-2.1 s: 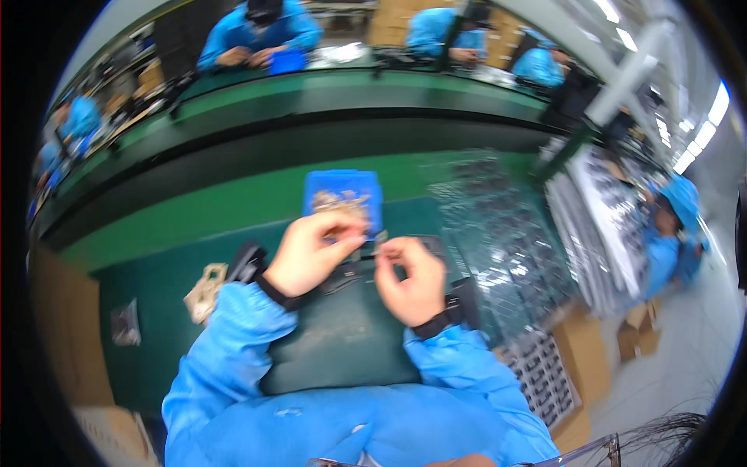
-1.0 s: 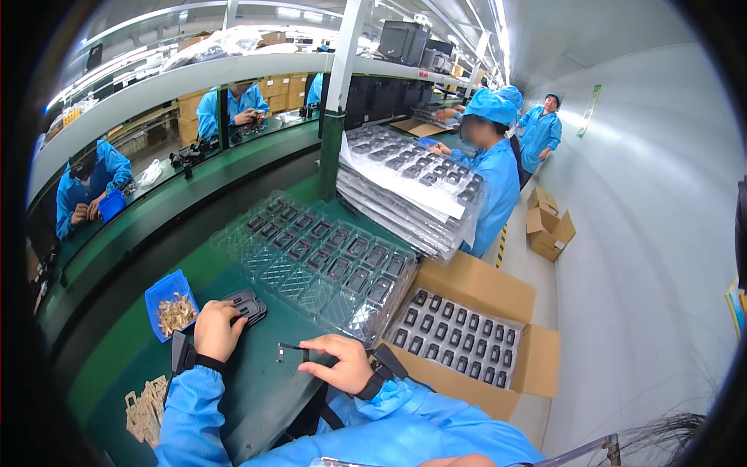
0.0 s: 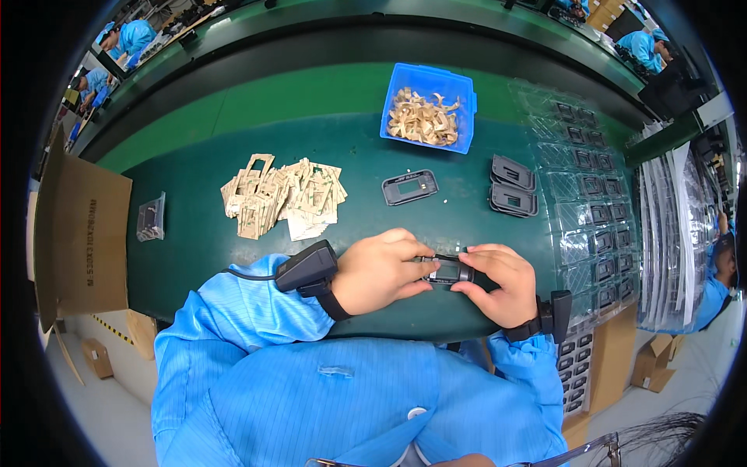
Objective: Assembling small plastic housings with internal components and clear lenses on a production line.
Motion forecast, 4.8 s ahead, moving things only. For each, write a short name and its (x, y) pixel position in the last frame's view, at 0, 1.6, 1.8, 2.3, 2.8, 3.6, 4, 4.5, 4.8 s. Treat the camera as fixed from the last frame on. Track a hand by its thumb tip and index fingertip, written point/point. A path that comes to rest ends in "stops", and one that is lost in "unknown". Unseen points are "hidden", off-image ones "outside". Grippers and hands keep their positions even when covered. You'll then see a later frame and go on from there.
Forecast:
dark gray plastic housing with window: (437, 270) (450, 262) (453, 266) (490, 165) (473, 132) (487, 130) (466, 138) (463, 139) (464, 153)
clear lens with black border: (449, 270) (453, 252) (457, 246) hidden hidden hidden hidden hidden hidden
left hand: (425, 288)/(438, 265) (439, 250)/(446, 229) (446, 242)/(445, 235) (482, 146)/(475, 142) (459, 118)/(458, 109) (460, 132)/(456, 124) (454, 124)/(451, 115) (446, 123)/(442, 117) (449, 145)/(448, 129)
right hand: (456, 289)/(464, 256) (456, 269)/(469, 249) (464, 253)/(471, 252) (500, 158)/(497, 148) (484, 152)/(488, 146) (490, 159)/(503, 139) (464, 180)/(480, 153) (461, 183)/(479, 159) (457, 189)/(476, 167)

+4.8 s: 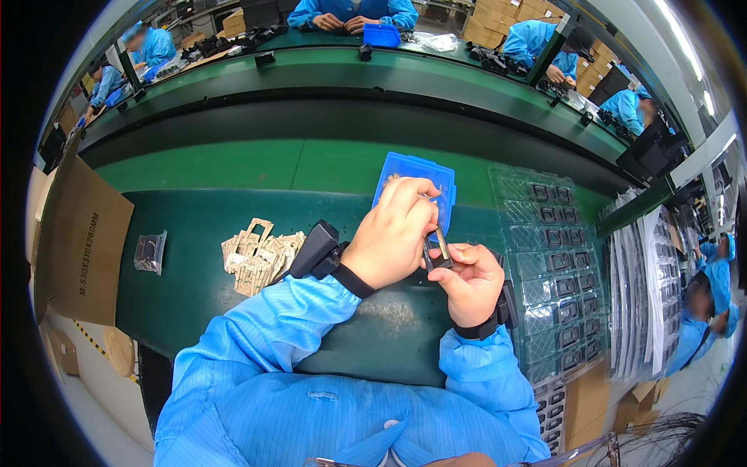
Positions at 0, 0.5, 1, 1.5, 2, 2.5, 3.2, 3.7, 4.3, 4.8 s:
dark gray plastic housing with window: (437, 245) (411, 234) (418, 227) (445, 237) (446, 237) (448, 245) (444, 250) (443, 251) (451, 244) (456, 246)
left hand: (427, 232)/(427, 220) (399, 217)/(408, 211) (399, 218)/(409, 214) (435, 221)/(432, 211) (433, 222)/(434, 215) (431, 230)/(433, 215) (428, 252)/(438, 225) (428, 244)/(439, 222) (434, 224)/(432, 216) (444, 240)/(442, 229)
right hand: (430, 272)/(448, 254) (402, 257)/(418, 240) (406, 247)/(422, 234) (440, 266)/(459, 249) (441, 268)/(463, 253) (455, 273)/(469, 252) (444, 280)/(461, 258) (445, 278)/(462, 259) (460, 273)/(473, 254) (459, 265)/(476, 262)

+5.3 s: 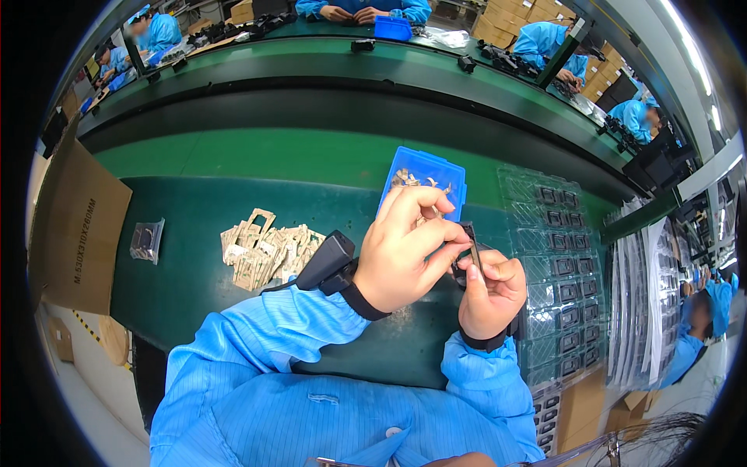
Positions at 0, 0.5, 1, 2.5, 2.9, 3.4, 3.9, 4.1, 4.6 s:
dark gray plastic housing with window: (469, 252) (465, 255) (467, 256) (429, 240) (428, 242) (432, 246) (422, 241) (426, 237) (460, 298)
left hand: (453, 245)/(457, 238) (449, 251)/(454, 245) (450, 247)/(451, 244) (414, 219)/(419, 211) (421, 228)/(424, 227) (424, 232)/(425, 230) (417, 241)/(410, 235) (413, 229)/(407, 223) (462, 269)/(461, 263)
right hand: (467, 268)/(486, 272) (464, 270)/(482, 274) (472, 267)/(488, 268) (431, 238)/(443, 242) (429, 237)/(440, 241) (433, 240)/(441, 246) (427, 241)/(432, 247) (433, 233)/(438, 239) (488, 293)/(493, 303)

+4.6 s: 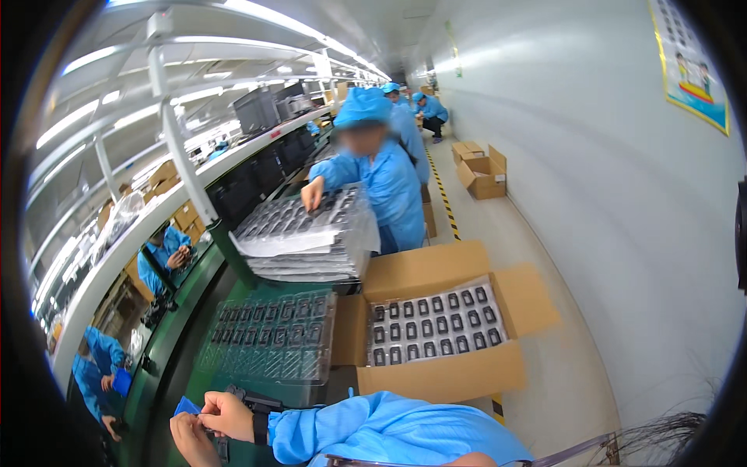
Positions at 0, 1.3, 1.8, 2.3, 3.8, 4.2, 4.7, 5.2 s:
dark gray plastic housing with window: (208, 428) (236, 432) (212, 424) (194, 417) (198, 417) (193, 417) stops
left hand: (198, 423)/(192, 423) (227, 426)/(218, 428) (214, 418)/(210, 425) (185, 416)/(179, 420) (191, 419)/(187, 412) (187, 419)/(180, 414) stops
right hand: (199, 417)/(207, 414) (213, 409)/(209, 417) (210, 403)/(210, 414) (183, 400)/(183, 410) (203, 406)/(197, 405) (201, 412)/(192, 409) (207, 415)/(195, 407) (206, 414)/(198, 407)

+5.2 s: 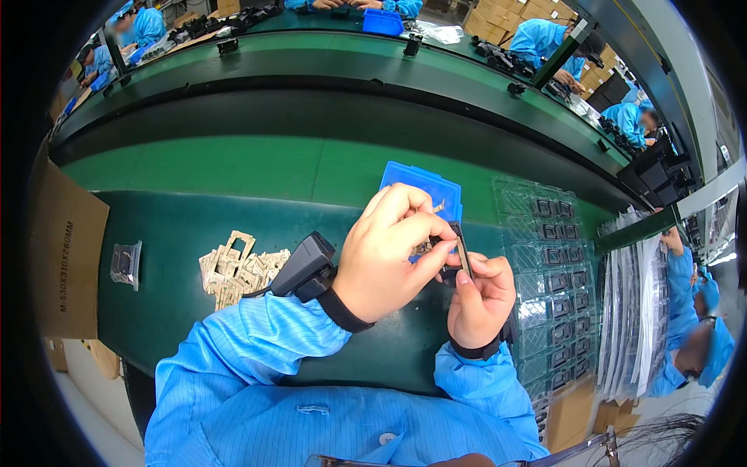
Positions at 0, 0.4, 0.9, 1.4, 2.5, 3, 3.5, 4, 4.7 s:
dark gray plastic housing with window: (455, 251) (464, 257) (434, 251) (439, 258) (438, 254) (456, 272) (461, 263) (466, 286) (469, 288)
left hand: (440, 246)/(442, 234) (449, 249)/(448, 240) (416, 237)/(417, 230) (423, 252)/(422, 246) (421, 257)/(422, 249) (448, 277)/(449, 266) (445, 297)/(455, 286) (447, 293)/(455, 280) (450, 293)/(459, 285)
right hand: (459, 274)/(474, 266) (464, 279)/(477, 271) (425, 269)/(436, 254) (431, 251)/(432, 240) (431, 251)/(429, 242) (459, 271)/(460, 259) (465, 268)/(465, 253) (468, 291)/(471, 276) (475, 293)/(476, 278)

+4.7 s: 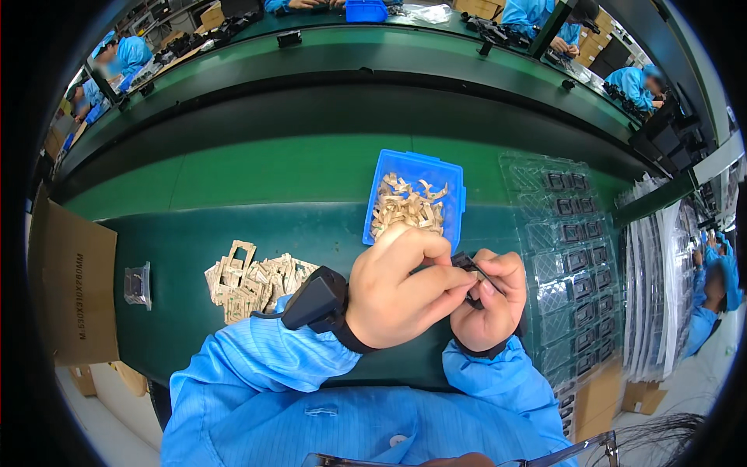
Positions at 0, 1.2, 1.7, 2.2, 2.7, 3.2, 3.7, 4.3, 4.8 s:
dark gray plastic housing with window: (476, 278) (472, 278) (458, 249) (454, 242) (446, 226) (455, 225) stops
left hand: (457, 285)/(463, 277) (459, 274)/(464, 248) (440, 244)/(436, 218) (430, 238)/(431, 224) (449, 258)/(458, 245) (454, 259)/(456, 251) (455, 265)/(458, 254) (452, 261)/(458, 247) (451, 259)/(457, 248)
right hand: (483, 283)/(484, 267) (482, 281)/(480, 267) (490, 255)/(485, 233) (469, 252)/(473, 233) (459, 269)/(467, 232) (454, 273)/(471, 247) (456, 279)/(474, 258) stops

